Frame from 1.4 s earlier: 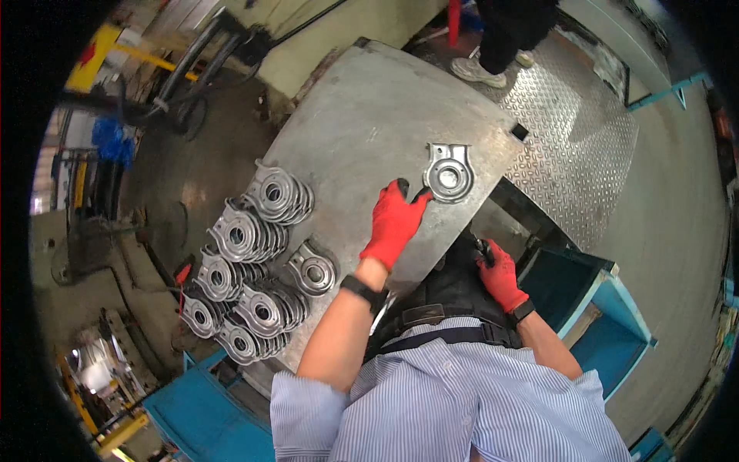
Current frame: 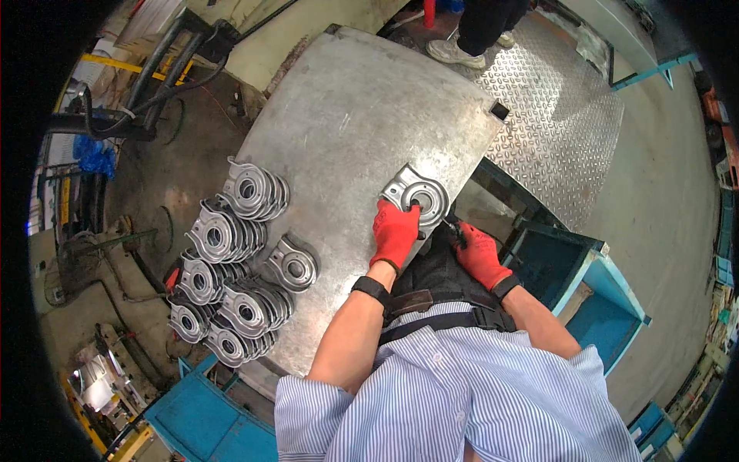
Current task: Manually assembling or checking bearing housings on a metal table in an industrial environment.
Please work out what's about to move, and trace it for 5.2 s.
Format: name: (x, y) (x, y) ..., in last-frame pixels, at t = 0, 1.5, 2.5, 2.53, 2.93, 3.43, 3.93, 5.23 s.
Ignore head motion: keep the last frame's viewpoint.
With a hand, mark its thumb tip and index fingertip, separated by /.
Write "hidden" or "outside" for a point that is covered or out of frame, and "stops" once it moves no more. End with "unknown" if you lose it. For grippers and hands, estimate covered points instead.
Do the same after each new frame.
stamped metal bearing housing: (419, 199) (421, 201) (224, 348) stops
stamped metal bearing housing: hidden hidden hidden hidden outside outside outside (382, 143)
stamped metal bearing housing: hidden hidden hidden hidden hidden hidden outside (387, 145)
black handheld deburring tool: (457, 233) (477, 218) (471, 222) (473, 224) (466, 232) (493, 224) (525, 223) (525, 216)
left hand: (423, 205)/(394, 203) (416, 204)/(405, 201) (230, 351)/(222, 351) (230, 352)/(222, 352) (215, 345)/(203, 348) (207, 5)/(191, 4) outside (378, 141)/(373, 136)
right hand: (459, 246)/(462, 224) (475, 225)/(478, 210) (472, 231)/(472, 211) (471, 231)/(472, 212) (467, 241)/(470, 224) (493, 234)/(498, 224) (523, 229)/(528, 229) (530, 216)/(527, 207)

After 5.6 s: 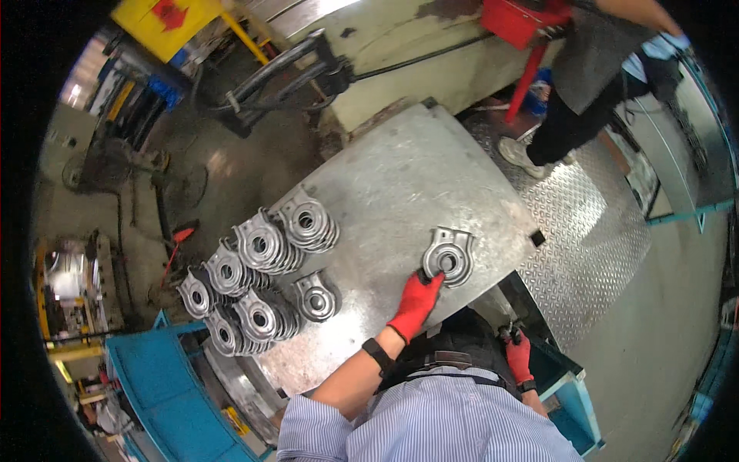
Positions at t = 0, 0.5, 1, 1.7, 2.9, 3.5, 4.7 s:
stamped metal bearing housing: (447, 259) (436, 265) (420, 300) (422, 296) (421, 298) (366, 322) (223, 327)
black handheld deburring tool: (514, 334) (492, 344) (451, 339) (446, 331) (443, 332) (475, 330) (468, 331)
left hand: (445, 273)/(439, 273) (426, 271)/(424, 270) (423, 310)/(413, 315) (420, 307)/(407, 310) (418, 306)/(407, 308) (357, 330)/(350, 319) (247, 322)/(235, 313)
right hand: (511, 338)/(517, 329) (487, 350)/(494, 338) (453, 348)/(458, 333) (448, 343)/(455, 327) (445, 342)/(452, 326) (471, 333)/(476, 321) (465, 337)/(471, 323)

